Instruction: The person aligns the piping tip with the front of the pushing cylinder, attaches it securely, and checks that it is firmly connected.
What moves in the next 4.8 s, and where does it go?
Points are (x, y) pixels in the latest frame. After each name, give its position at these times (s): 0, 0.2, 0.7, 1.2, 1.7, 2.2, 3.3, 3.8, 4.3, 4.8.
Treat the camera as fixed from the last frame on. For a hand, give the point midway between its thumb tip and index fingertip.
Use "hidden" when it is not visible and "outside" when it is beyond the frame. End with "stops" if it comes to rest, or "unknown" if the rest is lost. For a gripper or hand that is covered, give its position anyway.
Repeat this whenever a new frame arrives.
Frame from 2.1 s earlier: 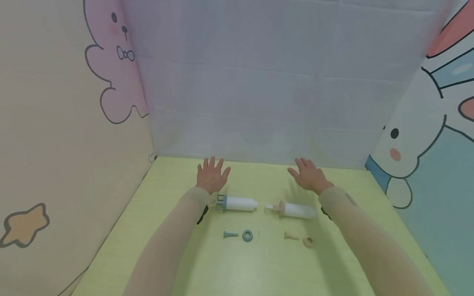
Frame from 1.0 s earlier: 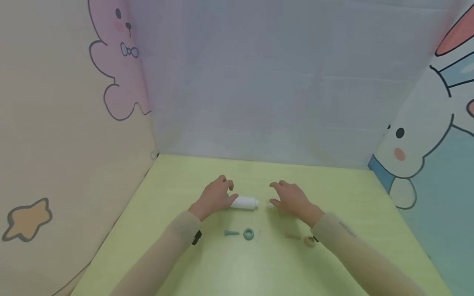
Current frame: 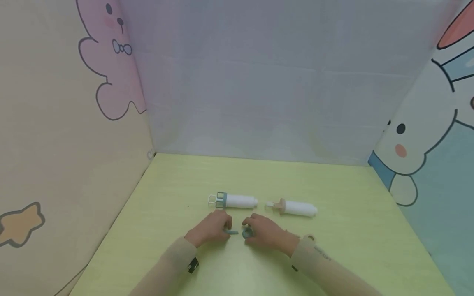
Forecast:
teal piping tip: (231, 233) (230, 232) (231, 232) (232, 230) (236, 226) (241, 224) (247, 221) (249, 221) (251, 221) (254, 221)
teal coupler ring: (247, 234) (247, 233) (247, 232) (248, 230) (251, 226) (254, 225) stops
left hand: (227, 233) (227, 234) (227, 233) (227, 231) (231, 227) (237, 225) (247, 222) stops
right hand: (243, 234) (243, 235) (243, 234) (244, 232) (249, 228) (251, 226) (251, 223) stops

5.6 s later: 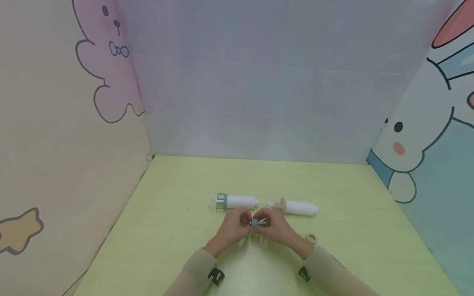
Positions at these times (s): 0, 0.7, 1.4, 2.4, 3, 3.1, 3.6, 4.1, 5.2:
teal piping tip: (258, 223) (263, 222) (264, 221) (269, 218) (270, 217) (270, 217) (270, 217) (272, 212) (273, 211)
teal coupler ring: (255, 223) (256, 222) (258, 219) (262, 216) (263, 215) (263, 215) (263, 214) (265, 210) (266, 209)
left hand: (248, 224) (252, 222) (256, 220) (241, 199) (241, 200) (241, 200) (241, 201) (240, 201) (243, 209)
right hand: (251, 225) (252, 224) (254, 221) (259, 218) (260, 217) (260, 217) (260, 216) (262, 211) (263, 211)

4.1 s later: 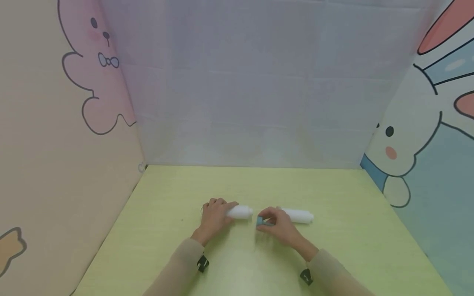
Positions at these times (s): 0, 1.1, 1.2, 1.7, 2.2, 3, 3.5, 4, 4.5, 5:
white piping cylinder with teal handle: (230, 212) (232, 220) (232, 220) (234, 222) stops
left hand: (235, 212) (238, 221) (238, 222) (240, 223) stops

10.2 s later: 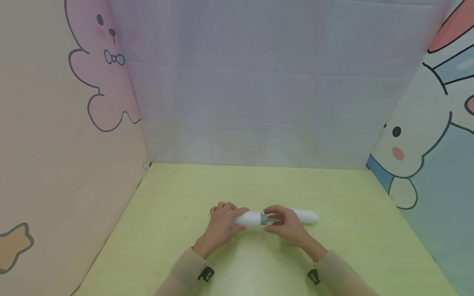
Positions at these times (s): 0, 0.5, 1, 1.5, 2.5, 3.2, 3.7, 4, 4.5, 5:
white piping cylinder with teal handle: (240, 219) (239, 219) (239, 219) (239, 219) (235, 220) (228, 216) (221, 216) stops
teal piping tip: (272, 220) (272, 220) (271, 220) (272, 221) (268, 221) (257, 217) (248, 217) stops
teal coupler ring: (264, 219) (263, 219) (263, 220) (263, 220) (259, 221) (249, 217) (242, 217) stops
left hand: (246, 220) (245, 219) (245, 220) (245, 220) (242, 221) (234, 217) (226, 216) stops
right hand: (263, 221) (262, 220) (261, 219) (261, 222) (257, 221) (247, 218) (240, 217) stops

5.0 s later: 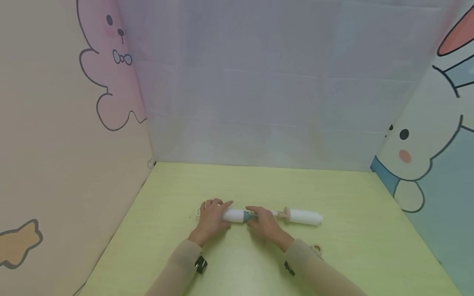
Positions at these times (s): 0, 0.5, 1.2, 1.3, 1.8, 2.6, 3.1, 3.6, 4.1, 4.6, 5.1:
beige piping tip: hidden hidden hidden (298, 244) (298, 244) (298, 244) (298, 244) (298, 244) (295, 239) (283, 228) (276, 223)
beige coupler ring: (316, 249) (316, 249) (316, 249) (316, 249) (316, 249) (316, 249) (317, 247) (317, 246) (316, 246) (311, 238) (301, 230)
left hand: (230, 214) (230, 213) (236, 209) (238, 209) (259, 214) (295, 242) (292, 246) (291, 245) (288, 237) (277, 227) (268, 221)
right hand: (245, 216) (246, 216) (270, 213) (279, 214) (307, 232) (312, 246) (312, 247) (313, 247) (312, 244) (307, 233) (297, 228)

